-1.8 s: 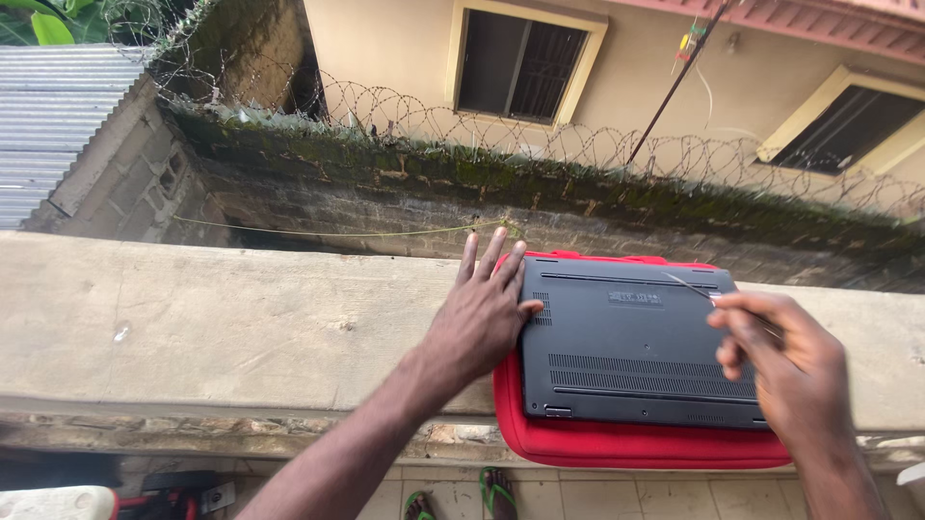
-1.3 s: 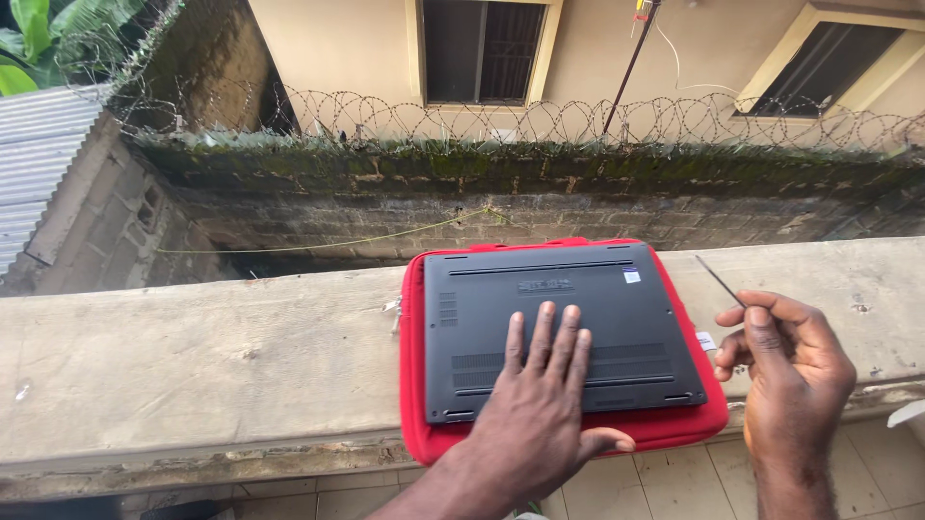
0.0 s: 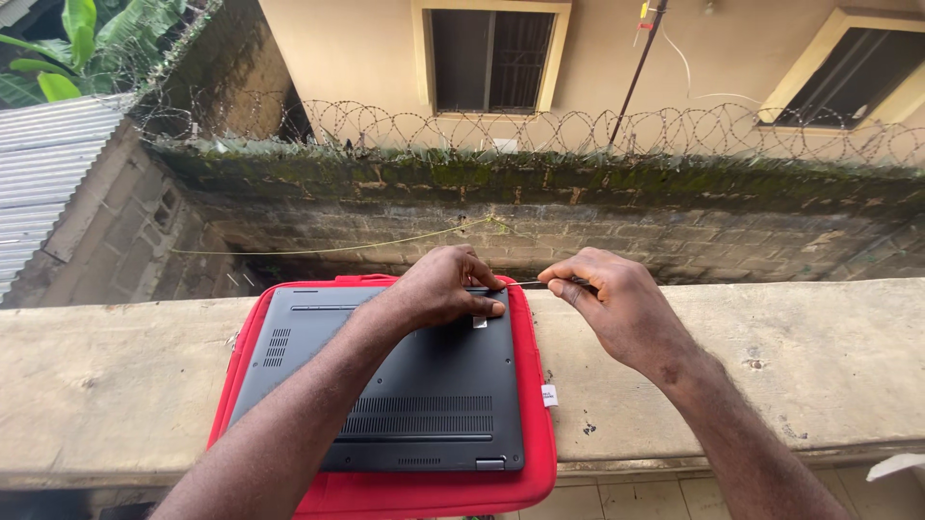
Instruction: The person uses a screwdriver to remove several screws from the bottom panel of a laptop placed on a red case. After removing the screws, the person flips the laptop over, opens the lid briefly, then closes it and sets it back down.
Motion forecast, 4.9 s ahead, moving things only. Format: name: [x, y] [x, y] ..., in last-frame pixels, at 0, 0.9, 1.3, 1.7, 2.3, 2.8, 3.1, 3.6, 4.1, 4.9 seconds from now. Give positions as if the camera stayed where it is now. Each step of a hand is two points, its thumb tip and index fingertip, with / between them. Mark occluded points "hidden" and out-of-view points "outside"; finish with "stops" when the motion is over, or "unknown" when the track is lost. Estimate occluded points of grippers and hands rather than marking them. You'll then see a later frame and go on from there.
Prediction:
small screwdriver with amber handle: [561, 282] [528, 273] [525, 273] [521, 271] [518, 271] [500, 274] stops
right hand: [553, 285]/[547, 276] [524, 279]/[525, 273] [522, 276]/[525, 272] [517, 271]/[518, 268] [511, 271]/[512, 268] [485, 270]/[492, 266] [476, 265]/[478, 248] [473, 260]/[479, 240] [485, 264]/[483, 244] [484, 265]/[489, 246]

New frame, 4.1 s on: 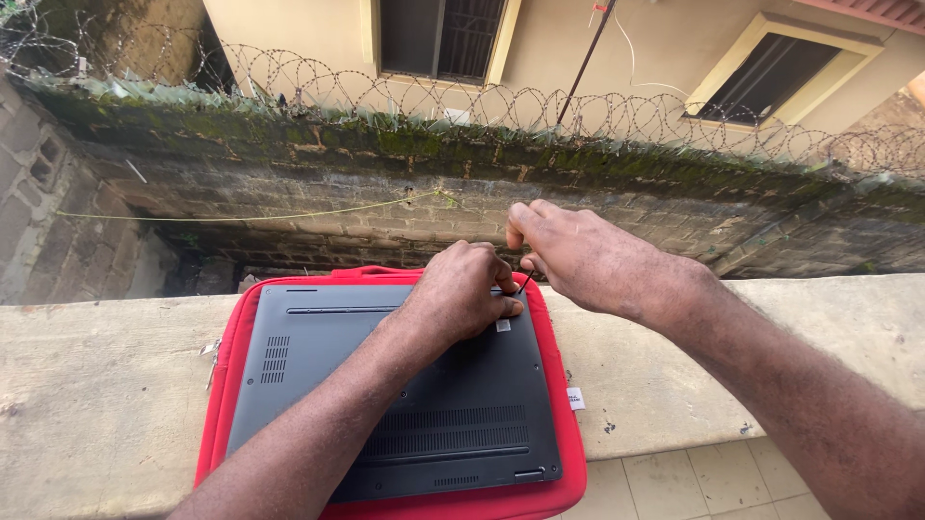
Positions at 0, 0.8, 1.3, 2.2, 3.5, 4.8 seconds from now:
small screwdriver with amber handle: [530, 274] [532, 273] [581, 263] [675, 351] [658, 351] [668, 393]
left hand: [514, 316]/[504, 291] [516, 315]/[506, 291] [522, 312]/[514, 286] [597, 412]/[558, 329] [379, 356]/[319, 294] [227, 519]/[214, 427]
right hand: [523, 266]/[519, 244] [521, 268]/[524, 246] [577, 256]/[576, 250] [675, 357]/[657, 340] [641, 375]/[644, 347] [558, 433]/[580, 395]

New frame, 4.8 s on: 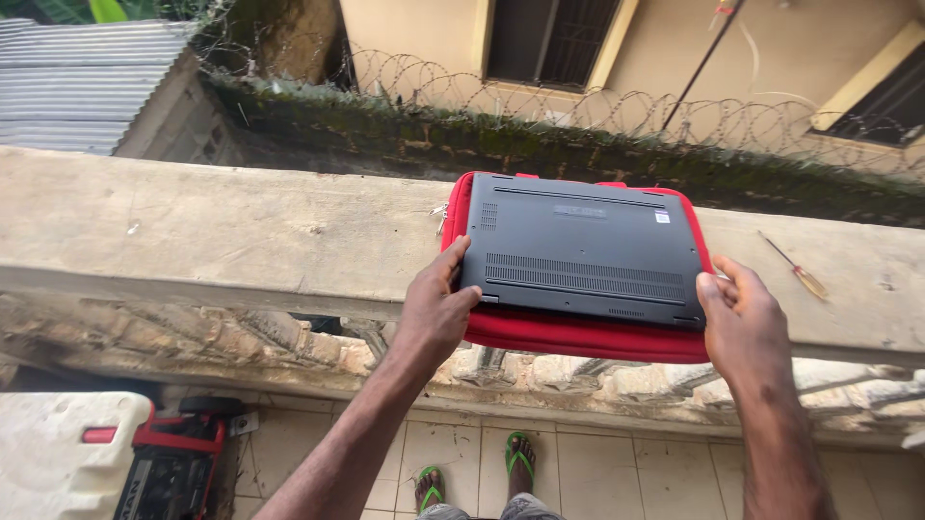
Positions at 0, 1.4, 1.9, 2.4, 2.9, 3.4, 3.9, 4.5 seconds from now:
black Dell laptop: [581, 248] [496, 129] [588, 226] [607, 274] [589, 266] [581, 268] [583, 270] [595, 266]
left hand: [471, 290]/[461, 237] [480, 170]/[473, 165] [562, 178]/[568, 178] [620, 231]/[602, 200] [622, 241]/[605, 203] [555, 353]/[602, 277] [554, 339]/[604, 275] [577, 313]/[639, 232]
right hand: [703, 281]/[720, 263] [668, 196]/[643, 161] [653, 287]/[629, 253] [609, 331]/[606, 312] [588, 330]/[571, 317] [596, 344]/[570, 350] [609, 348]/[589, 355] [607, 343]/[596, 366]

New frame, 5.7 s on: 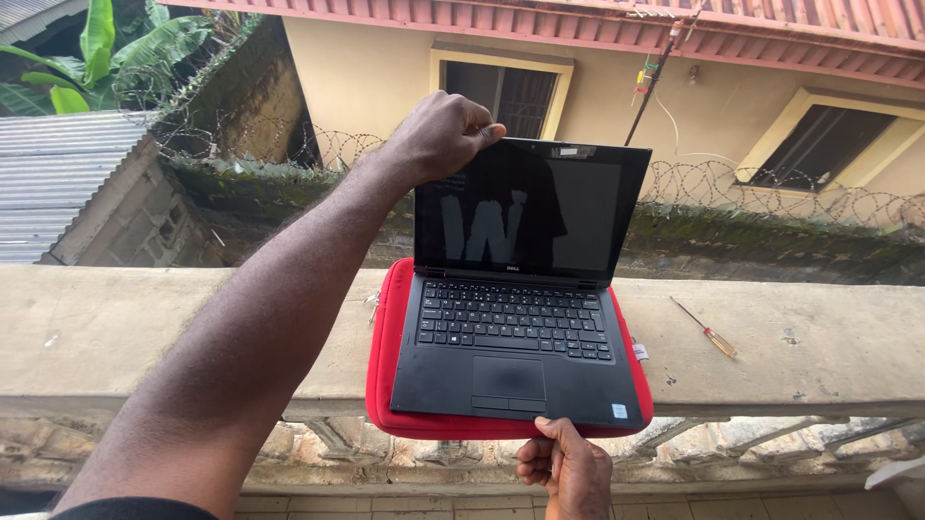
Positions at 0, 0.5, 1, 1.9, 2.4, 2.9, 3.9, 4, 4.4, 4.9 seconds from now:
black Dell laptop: [517, 289] [513, 296] [510, 314] [524, 347] [518, 352] [508, 353] [540, 315] [553, 310] [616, 276] [653, 281]
left hand: [500, 133]/[480, 145] [476, 142]/[470, 148] [468, 193]/[472, 193] [452, 389]/[459, 370] [451, 428]/[450, 416] [366, 370]/[380, 348] [447, 288]/[467, 259] [469, 280]/[488, 249] [523, 299]/[549, 295] [497, 285]/[555, 292]
right hand: [545, 422]/[562, 459] [543, 423]/[553, 458] [544, 425]/[548, 457] [545, 428]/[548, 457] [550, 434]/[547, 460] [592, 418]/[592, 425] [579, 394]/[593, 347] [582, 391]/[601, 345] [645, 356]/[676, 338] [637, 359]/[676, 330]

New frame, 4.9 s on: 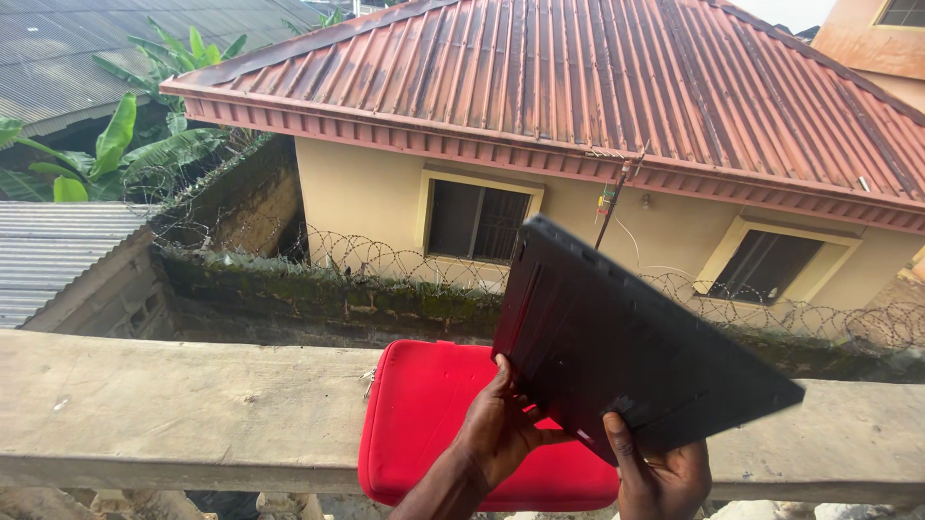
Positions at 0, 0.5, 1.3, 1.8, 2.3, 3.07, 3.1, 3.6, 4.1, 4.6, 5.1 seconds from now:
black Dell laptop: [622, 354] [572, 410] [556, 407] [532, 413] [508, 402] [585, 366] [586, 366] [542, 402] [511, 407] [491, 393] [496, 395]
left hand: [493, 355]/[542, 363] [451, 332]/[470, 306] [470, 351]/[503, 346] [496, 332]/[514, 313] [565, 338]/[570, 327] [433, 322]/[454, 321] [436, 327]/[455, 323] [407, 299]/[442, 284] [418, 361]/[419, 320] [404, 369]/[394, 333] [395, 360]/[397, 338]
right hand: [612, 418]/[641, 393] [612, 441]/[615, 401] [626, 495]/[633, 433] [670, 411]/[651, 376] [597, 425]/[594, 399] [630, 424]/[650, 399] [629, 426]/[650, 399] [611, 459]/[612, 422] [582, 434]/[603, 385] [608, 392]/[587, 387] [596, 389]/[584, 386]

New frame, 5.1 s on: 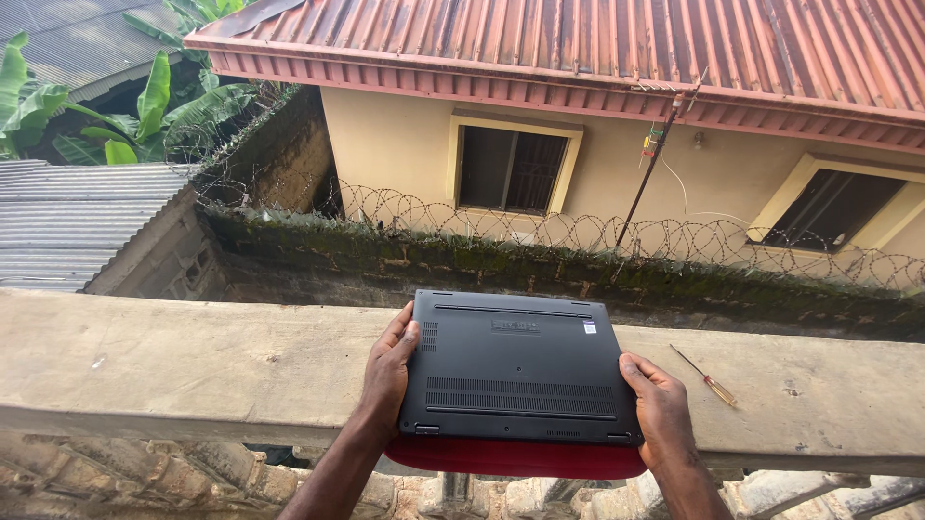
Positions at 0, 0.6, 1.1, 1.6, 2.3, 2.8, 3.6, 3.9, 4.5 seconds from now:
black Dell laptop: [517, 364] [533, 421] [538, 388] [533, 380] [527, 387] [507, 379] [514, 373] stops
left hand: [411, 328]/[413, 305] [445, 356]/[469, 373] [459, 390]/[472, 372] [493, 419]/[474, 388] [522, 455]/[509, 427] [516, 428]/[532, 451] [522, 449]/[537, 461] [403, 395]/[407, 378] [419, 376]/[407, 343]
right hand: [627, 358]/[614, 354] [610, 332]/[595, 335] [629, 290]/[598, 297] [607, 349]/[588, 323] [585, 342]/[571, 325] [529, 324]/[522, 313] [573, 312]/[561, 301] [625, 367]/[616, 353] [633, 391]/[625, 375]

